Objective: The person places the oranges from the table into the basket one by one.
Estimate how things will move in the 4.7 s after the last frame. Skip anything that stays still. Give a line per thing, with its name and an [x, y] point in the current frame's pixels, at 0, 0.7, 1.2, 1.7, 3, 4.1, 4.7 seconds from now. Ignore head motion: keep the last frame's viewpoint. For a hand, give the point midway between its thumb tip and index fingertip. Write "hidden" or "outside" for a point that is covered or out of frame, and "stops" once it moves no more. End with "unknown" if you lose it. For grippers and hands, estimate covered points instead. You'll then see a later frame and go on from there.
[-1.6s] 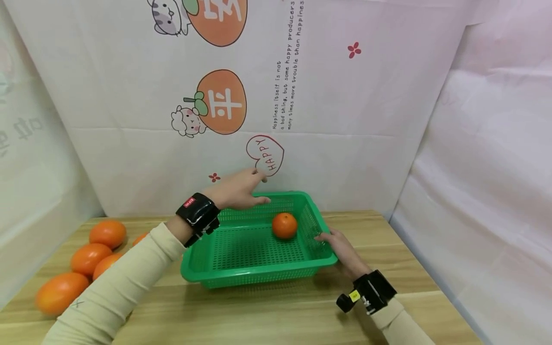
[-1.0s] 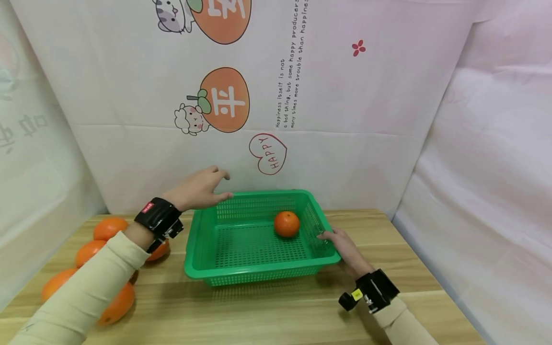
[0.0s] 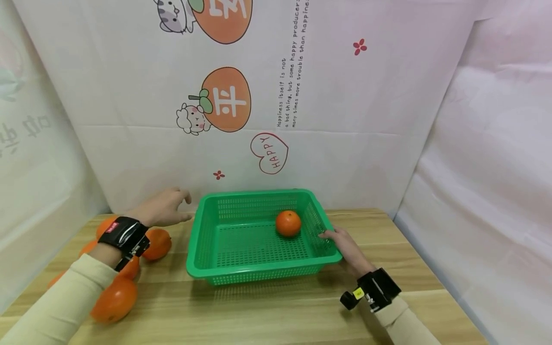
round orange: [156, 244] [156, 244] [156, 244] [157, 243] [166, 235] [186, 215] [187, 209]
left hand: [196, 211] [180, 232] [175, 239] [176, 245] [180, 240] [198, 222] [199, 217]

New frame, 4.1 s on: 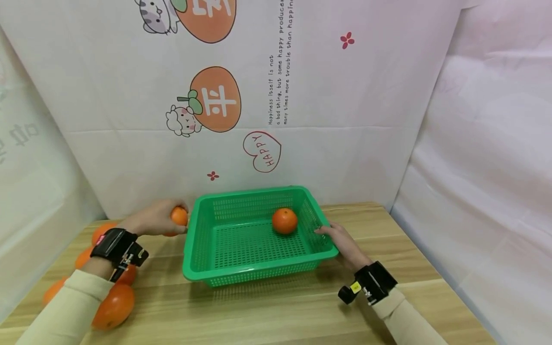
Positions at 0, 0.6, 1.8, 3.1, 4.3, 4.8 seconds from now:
round orange: [174, 218] [174, 213] [212, 205] [252, 217] [286, 228] [292, 235]
left hand: [193, 224] [193, 219] [229, 211] [269, 225] [302, 236] [308, 242]

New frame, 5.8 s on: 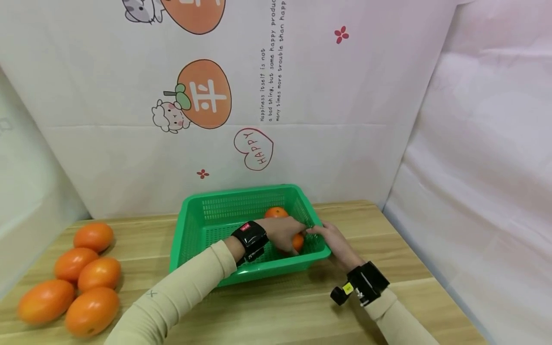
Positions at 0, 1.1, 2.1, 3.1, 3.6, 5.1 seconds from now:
round orange: [292, 241] [277, 245] stops
left hand: [311, 245] [309, 245] [306, 220] [297, 211] [279, 212] [180, 232]

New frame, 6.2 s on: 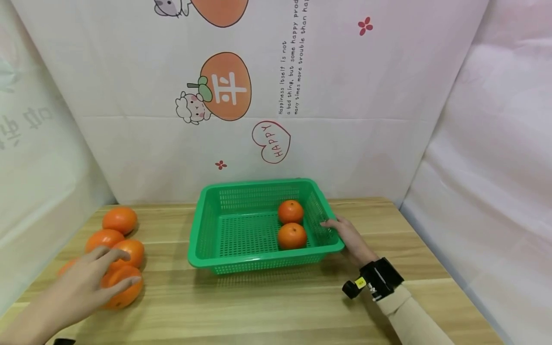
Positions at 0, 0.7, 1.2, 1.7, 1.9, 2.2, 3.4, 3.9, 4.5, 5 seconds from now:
round orange: [121, 287] [121, 287] [122, 289] [122, 288] [123, 289] [125, 289] [143, 277] [155, 265] [164, 254] [170, 247]
left hand: [140, 266] [149, 278] [149, 286] [145, 281] [146, 281] [147, 285] [167, 276] [178, 267] [188, 255] [199, 247]

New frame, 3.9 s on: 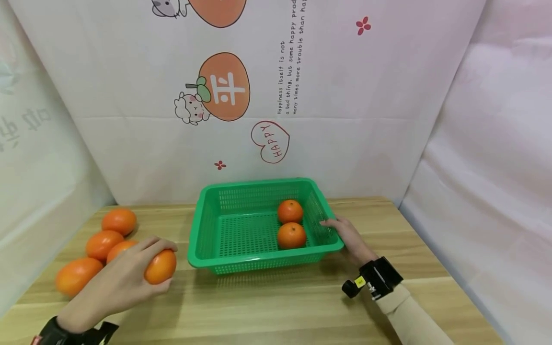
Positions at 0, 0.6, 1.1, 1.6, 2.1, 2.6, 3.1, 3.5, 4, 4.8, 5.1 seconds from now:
round orange: [155, 265] [165, 255] [171, 248] [179, 242] [191, 233] [200, 228] [212, 224] [218, 223] [224, 220] [236, 216] [243, 214]
left hand: [179, 267] [188, 255] [199, 248] [204, 243] [213, 235] [221, 230] [233, 228] [238, 227] [244, 225] [254, 224] [260, 221]

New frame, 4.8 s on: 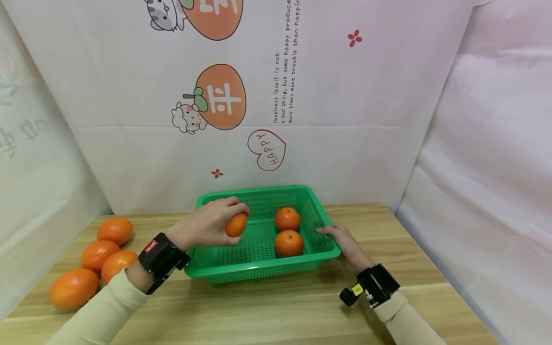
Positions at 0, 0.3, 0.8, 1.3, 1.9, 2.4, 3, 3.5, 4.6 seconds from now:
round orange: [233, 223] [240, 221] [247, 218] [249, 215] [253, 217] [259, 221] [262, 223] stops
left hand: [250, 230] [257, 228] [264, 224] [265, 223] [268, 223] [273, 226] [277, 229] [279, 226] [274, 217]

